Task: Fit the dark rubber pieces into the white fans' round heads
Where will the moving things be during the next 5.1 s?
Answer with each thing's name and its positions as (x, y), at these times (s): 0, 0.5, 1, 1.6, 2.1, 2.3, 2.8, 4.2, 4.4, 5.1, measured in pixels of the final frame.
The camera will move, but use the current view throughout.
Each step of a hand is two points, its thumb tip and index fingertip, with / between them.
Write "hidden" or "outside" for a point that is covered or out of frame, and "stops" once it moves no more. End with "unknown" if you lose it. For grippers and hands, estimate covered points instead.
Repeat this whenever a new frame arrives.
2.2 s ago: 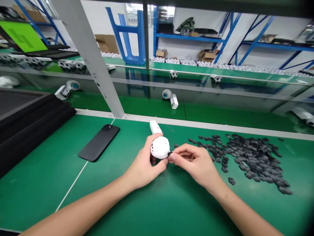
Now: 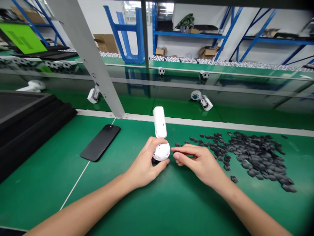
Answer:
white handheld fan with round head: (160, 134) (165, 138) (165, 142) (164, 141) (162, 132) (168, 136) (172, 141) (231, 101) stops
white handheld fan with round head: (94, 94) (94, 94) (94, 94) (94, 94) (94, 94) (94, 94) (94, 94) (157, 92) (159, 97) (210, 174)
dark rubber pentagon piece: (173, 154) (171, 160) (169, 166) hidden hidden hidden hidden hidden hidden hidden
dark rubber pentagon piece: hidden hidden hidden (178, 144) (172, 149) (169, 153) hidden hidden hidden hidden
left hand: (166, 160)/(167, 145) (174, 176)/(173, 147) (175, 175)/(174, 158) (165, 155)/(165, 151) (167, 155)/(162, 138) (170, 160)/(166, 141) (169, 164)/(170, 145) (163, 97)/(158, 96) (159, 98)/(156, 97) (179, 176)/(181, 165)
right hand: (176, 155)/(169, 151) (170, 162)/(174, 167) (167, 169)/(177, 173) (182, 145)/(179, 144) (174, 149)/(173, 150) (171, 152)/(173, 156) (167, 159)/(168, 157) (179, 147)/(178, 150) (184, 145)/(181, 148) (215, 143)/(204, 147)

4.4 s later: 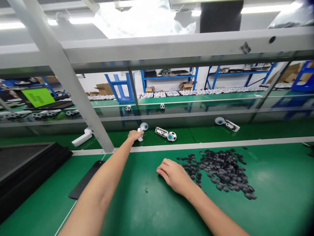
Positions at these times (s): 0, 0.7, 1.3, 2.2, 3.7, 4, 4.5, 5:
white handheld fan with round head: (142, 130) (146, 184) (134, 176) (125, 188) (127, 171) (128, 175) (128, 177) (128, 185)
dark rubber pentagon piece: hidden hidden (159, 167) (149, 178) hidden hidden hidden hidden
dark rubber pentagon piece: hidden hidden hidden hidden (152, 175) (149, 181) hidden hidden
left hand: (143, 131)/(141, 130) (154, 199)/(154, 188) (151, 181)/(144, 179) (153, 182)/(148, 164) (142, 176)/(140, 158) (153, 190)/(146, 162) (156, 189)/(148, 166) (157, 202)/(153, 177)
right hand: (159, 170)/(159, 173) (168, 163)/(163, 168) (162, 164)/(160, 167) (151, 180)/(152, 182) (152, 175)/(153, 177) (147, 183)/(151, 186) (146, 183)/(155, 186) (165, 169)/(164, 170)

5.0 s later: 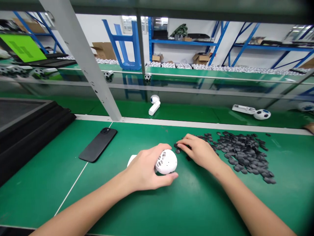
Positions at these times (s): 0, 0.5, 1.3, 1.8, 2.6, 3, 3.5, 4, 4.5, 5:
white handheld fan with round head: (162, 162) (157, 145) (157, 143) (158, 144) (151, 139) (148, 130) (155, 134) (157, 136) (158, 137) (160, 136)
dark rubber pentagon piece: (176, 145) (173, 148) (168, 154) (167, 155) hidden hidden hidden hidden hidden hidden
dark rubber pentagon piece: hidden hidden hidden hidden hidden hidden (167, 149) (166, 156) hidden hidden
left hand: (176, 176)/(171, 152) (168, 156)/(162, 131) (170, 165)/(165, 139) (173, 164)/(166, 139) (159, 145)/(157, 133) (159, 143)/(153, 128) (165, 157)/(168, 140) (174, 167)/(170, 148) (169, 156)/(169, 148) (166, 156)/(154, 126)
right hand: (181, 144)/(177, 145) (177, 141)/(177, 145) (165, 157)/(170, 160) (164, 156)/(173, 163) (177, 151)/(174, 149) (178, 152)/(174, 152) (171, 150)/(170, 152) (164, 158)/(174, 164) (180, 142)/(177, 152) (179, 149)/(179, 149)

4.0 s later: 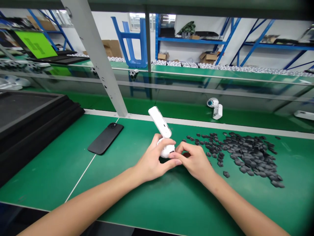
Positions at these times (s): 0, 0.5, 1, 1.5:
left hand: (180, 163)/(176, 144) (175, 152)/(175, 145) (171, 153)/(160, 122) (173, 155)/(172, 145)
right hand: (170, 154)/(179, 160) (186, 139)/(182, 149) (184, 147)/(183, 147) (175, 149)/(178, 151)

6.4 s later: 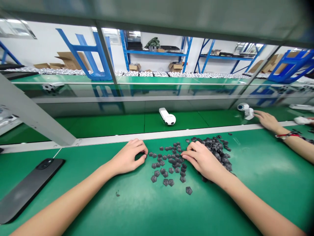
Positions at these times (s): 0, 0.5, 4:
right hand: (184, 156)/(182, 156) (188, 149)/(186, 151) unknown

